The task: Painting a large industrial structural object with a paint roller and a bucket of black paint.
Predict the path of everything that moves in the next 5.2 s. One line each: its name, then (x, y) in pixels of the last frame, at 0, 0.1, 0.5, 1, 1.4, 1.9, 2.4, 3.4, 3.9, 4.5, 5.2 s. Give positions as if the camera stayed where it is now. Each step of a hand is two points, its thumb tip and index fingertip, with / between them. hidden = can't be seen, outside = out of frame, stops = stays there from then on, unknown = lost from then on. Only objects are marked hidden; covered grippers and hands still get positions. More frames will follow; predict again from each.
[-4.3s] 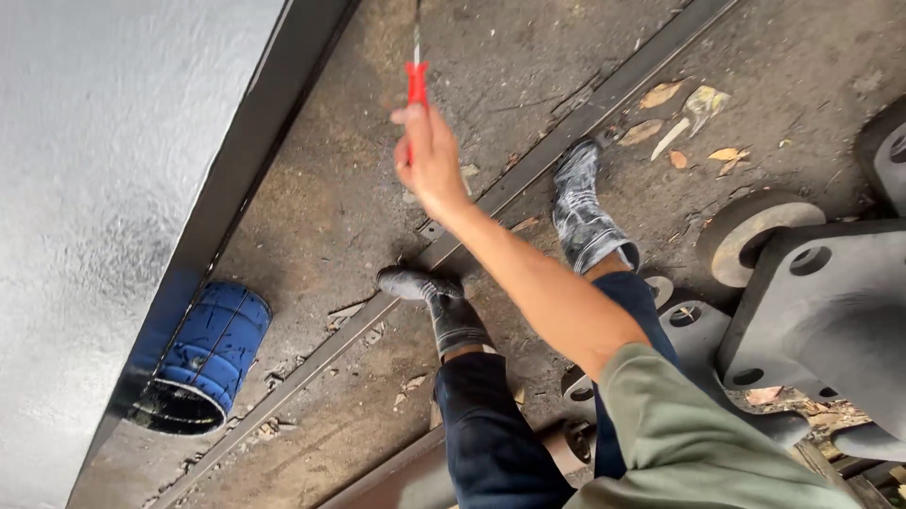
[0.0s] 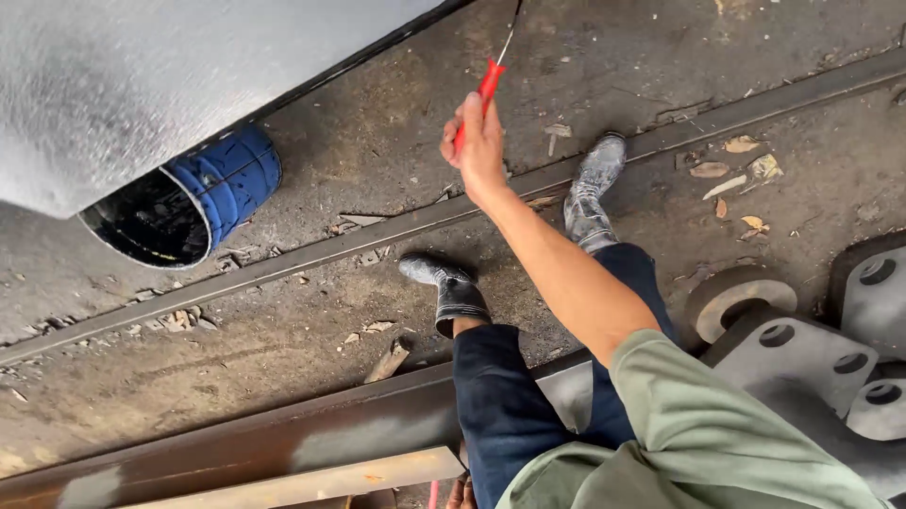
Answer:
paint roller with red handle: (494, 71) (418, 130) (223, 309) (124, 331) (48, 285) outside outside (6, 293) outside (31, 297) (45, 259)
right hand: (475, 94)/(461, 111) (410, 152)/(404, 166) (231, 333)/(240, 336) (131, 348)/(143, 343) (60, 310)/(66, 307) (5, 317)/(10, 303) outside/(13, 265) (9, 325)/(21, 316) outside/(15, 304) (36, 332)/(49, 330) (41, 286)/(50, 293)

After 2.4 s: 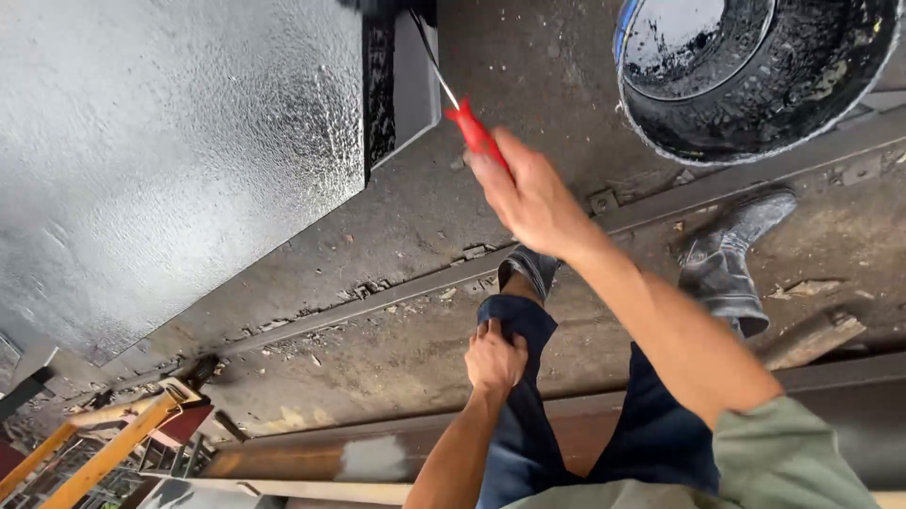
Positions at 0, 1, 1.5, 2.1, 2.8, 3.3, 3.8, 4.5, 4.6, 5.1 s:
paint roller with red handle: (456, 107) (414, 224) (400, 208) (422, 232) (436, 180) (480, 223) (472, 117) (464, 99) (453, 89) (462, 75)
left hand: (513, 339)/(491, 322) (506, 349)/(487, 338) (507, 350)/(485, 337) (505, 346)/(485, 336) (500, 350)/(483, 339) (501, 350)/(482, 337) (499, 358)/(480, 347) (497, 357)/(478, 346) stops
right hand: (470, 165)/(473, 170) (426, 266)/(428, 254) (410, 245)/(422, 238) (436, 276)/(440, 275) (435, 217)/(438, 227) (477, 260)/(484, 258) (462, 159)/(475, 158) (455, 142)/(469, 143) (451, 135)/(466, 138) (467, 113)/(463, 129)

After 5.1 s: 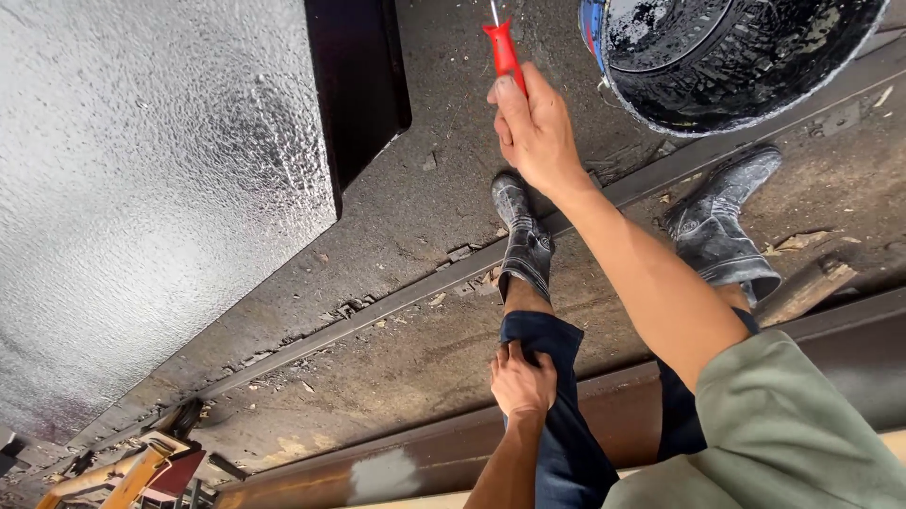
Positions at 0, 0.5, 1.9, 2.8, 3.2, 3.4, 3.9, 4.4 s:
paint roller with red handle: (498, 34) (468, 220) outside outside outside (890, 353) outside (891, 343)
blue bucket of black paint: (733, 59) (733, 59) (733, 59) (733, 59) (733, 59) (733, 59) (716, 12) outside
left hand: (538, 350)/(513, 338) (533, 347)/(512, 338) (513, 279)/(520, 274) (545, 232)/(551, 226) (500, 102)/(509, 81) (518, 96)/(528, 82) (616, 123)/(618, 116) (713, 21)/(733, 22)
right hand: (507, 81)/(500, 102) (489, 262)/(476, 273) outside outside (880, 384)/(846, 381) (868, 400)/(833, 394) (873, 386)/(838, 375) (859, 391)/(821, 375)

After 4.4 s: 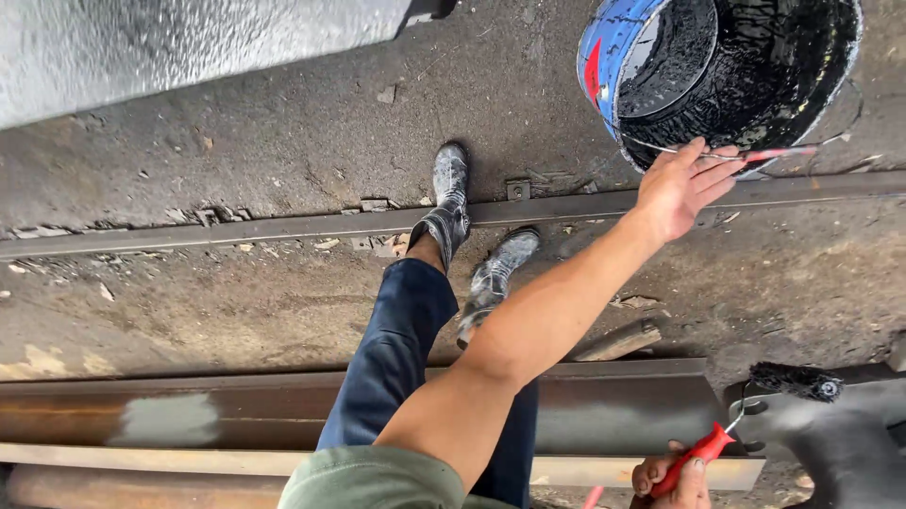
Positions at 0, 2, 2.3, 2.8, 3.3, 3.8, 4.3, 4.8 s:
paint roller with red handle: (728, 430) hidden (285, 134) (249, 133) (263, 134) (242, 164) (260, 160) (247, 179)
blue bucket of black paint: (719, 78) (121, 196) stops
left hand: (697, 140)/(705, 148) (325, 359)/(322, 343) (331, 359)/(329, 339) (332, 336)/(333, 334) (331, 333)/(334, 333) (336, 332)/(339, 333) (341, 341)/(347, 339) (337, 339)/(341, 336)
right hand: (700, 465)/(674, 447) (263, 120)/(264, 113) (286, 129)/(290, 120) (263, 132)/(255, 121) (265, 129)/(268, 120) (261, 183)/(266, 166) (281, 184)/(292, 166) (268, 211)/(275, 188)

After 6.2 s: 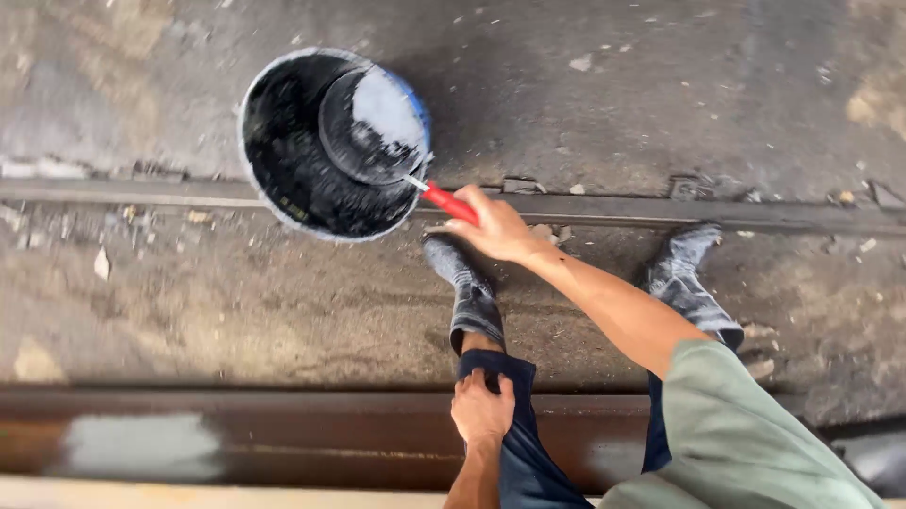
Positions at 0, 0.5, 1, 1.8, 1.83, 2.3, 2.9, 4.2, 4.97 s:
paint roller with red handle: (428, 188) (430, 180) (622, 132) outside outside (903, 28) outside hidden outside
right hand: (449, 227)/(456, 199) (460, 209)/(466, 189) unknown

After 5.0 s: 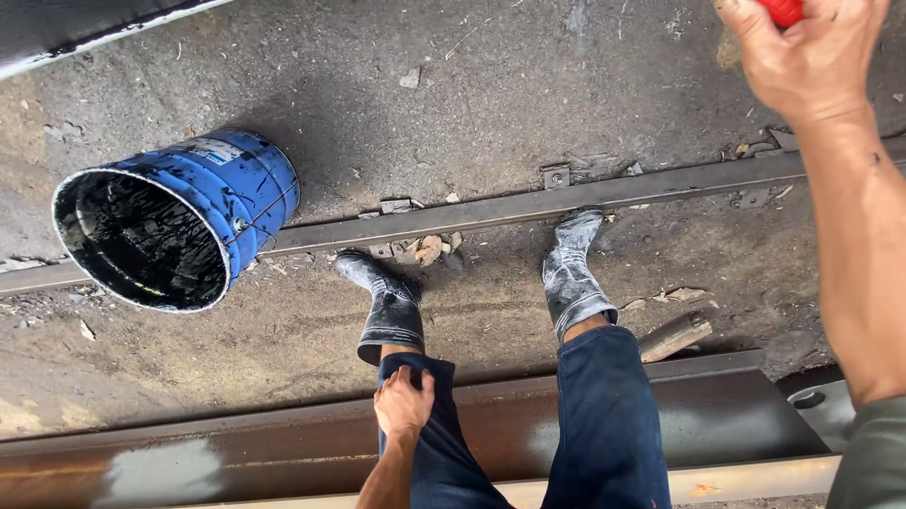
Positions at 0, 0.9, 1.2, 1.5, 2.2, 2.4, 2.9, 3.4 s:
paint roller with red handle: (780, 11) (345, 67) (334, 75) (325, 81) (750, 44) (729, 49) (480, 72) hidden
right hand: (753, 23)/(767, 21) (351, 86)/(353, 62) unknown

